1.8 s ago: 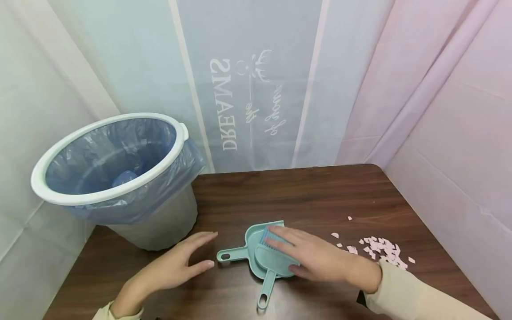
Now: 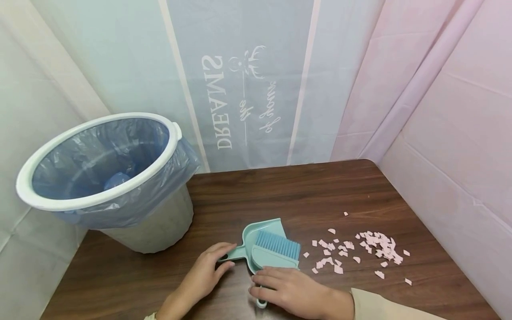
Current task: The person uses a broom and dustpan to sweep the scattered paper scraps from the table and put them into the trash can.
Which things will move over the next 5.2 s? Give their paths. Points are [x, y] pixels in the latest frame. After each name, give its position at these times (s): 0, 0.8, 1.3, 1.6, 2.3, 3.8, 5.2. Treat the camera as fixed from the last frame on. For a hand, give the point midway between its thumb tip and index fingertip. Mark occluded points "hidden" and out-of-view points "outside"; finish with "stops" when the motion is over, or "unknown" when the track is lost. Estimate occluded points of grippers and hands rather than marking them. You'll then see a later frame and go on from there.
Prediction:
teal plastic dustpan: [258, 243] [266, 249] [265, 250] [263, 250] [259, 252] [258, 253] hidden
teal hand brush: [276, 253] [283, 230] [301, 226] [312, 231] [329, 261] [316, 224] [326, 235]
small bunch of pink paper scraps: [327, 255] [327, 255] [327, 255] [327, 255] [314, 244] [321, 244] [317, 248]
right hand: [261, 298] [288, 230] [311, 216] [324, 214] [332, 239] [326, 215] [331, 216]

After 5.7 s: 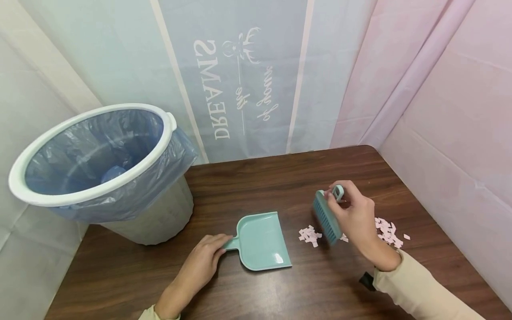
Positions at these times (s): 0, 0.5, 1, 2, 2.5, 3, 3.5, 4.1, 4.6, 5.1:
teal hand brush: [327, 216] [328, 219] [323, 223] [308, 215] [322, 221] [307, 222] [289, 231] [277, 235] [290, 227] [305, 225]
small bunch of pink paper scraps: [310, 236] [310, 236] [309, 236] [302, 235] [302, 237] [301, 237] [285, 239] [269, 240] stops
right hand: [336, 192] [336, 197] [327, 203] [315, 208] [326, 206] [312, 213] [293, 217] [281, 219] [300, 209] [314, 206]

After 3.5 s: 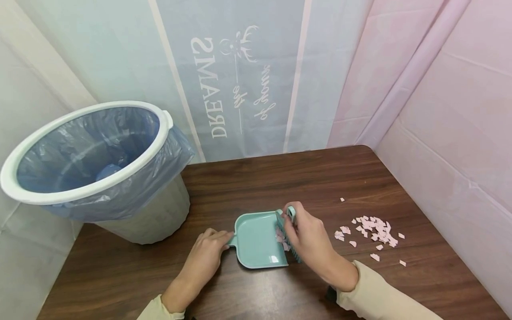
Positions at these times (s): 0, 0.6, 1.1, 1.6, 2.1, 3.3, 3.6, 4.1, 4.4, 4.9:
teal hand brush: [286, 230] [273, 234] [286, 226] [301, 224] [296, 228] [299, 234] [300, 224] [294, 236] [299, 235] [284, 248]
small bunch of pink paper scraps: [282, 237] [265, 239] [263, 240] [263, 240] [261, 239] [258, 238] [254, 240] stops
left hand: [234, 244] [233, 244] [233, 244] [232, 244] [228, 244] [225, 243] stops
right hand: [290, 216] [278, 218] [297, 208] [311, 205] [302, 215] [304, 218] [307, 212] [299, 221] [302, 219] [285, 229]

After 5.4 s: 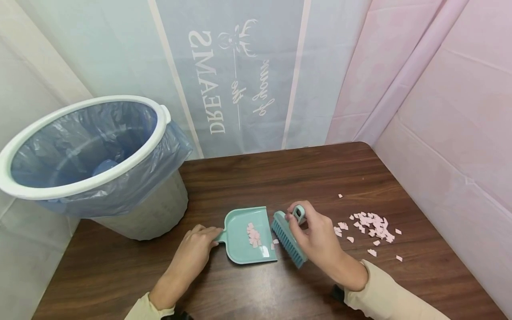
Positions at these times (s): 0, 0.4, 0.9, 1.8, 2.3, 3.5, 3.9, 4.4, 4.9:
teal hand brush: [289, 236] [291, 241] [281, 243] [291, 239] [281, 249] [282, 247] [282, 241] [297, 235] [323, 228]
right hand: [294, 216] [291, 221] [289, 222] [292, 219] [284, 227] [286, 226] [291, 220] [307, 213] [337, 205]

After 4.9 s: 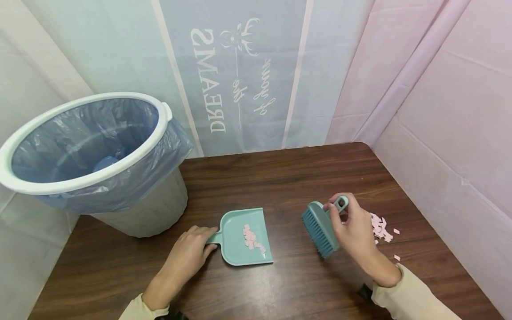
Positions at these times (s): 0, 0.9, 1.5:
teal plastic dustpan: [242, 237] [235, 225] [234, 226]
small bunch of pink paper scraps: [251, 238] [245, 225] [245, 229]
left hand: [218, 242] [211, 229] [205, 226]

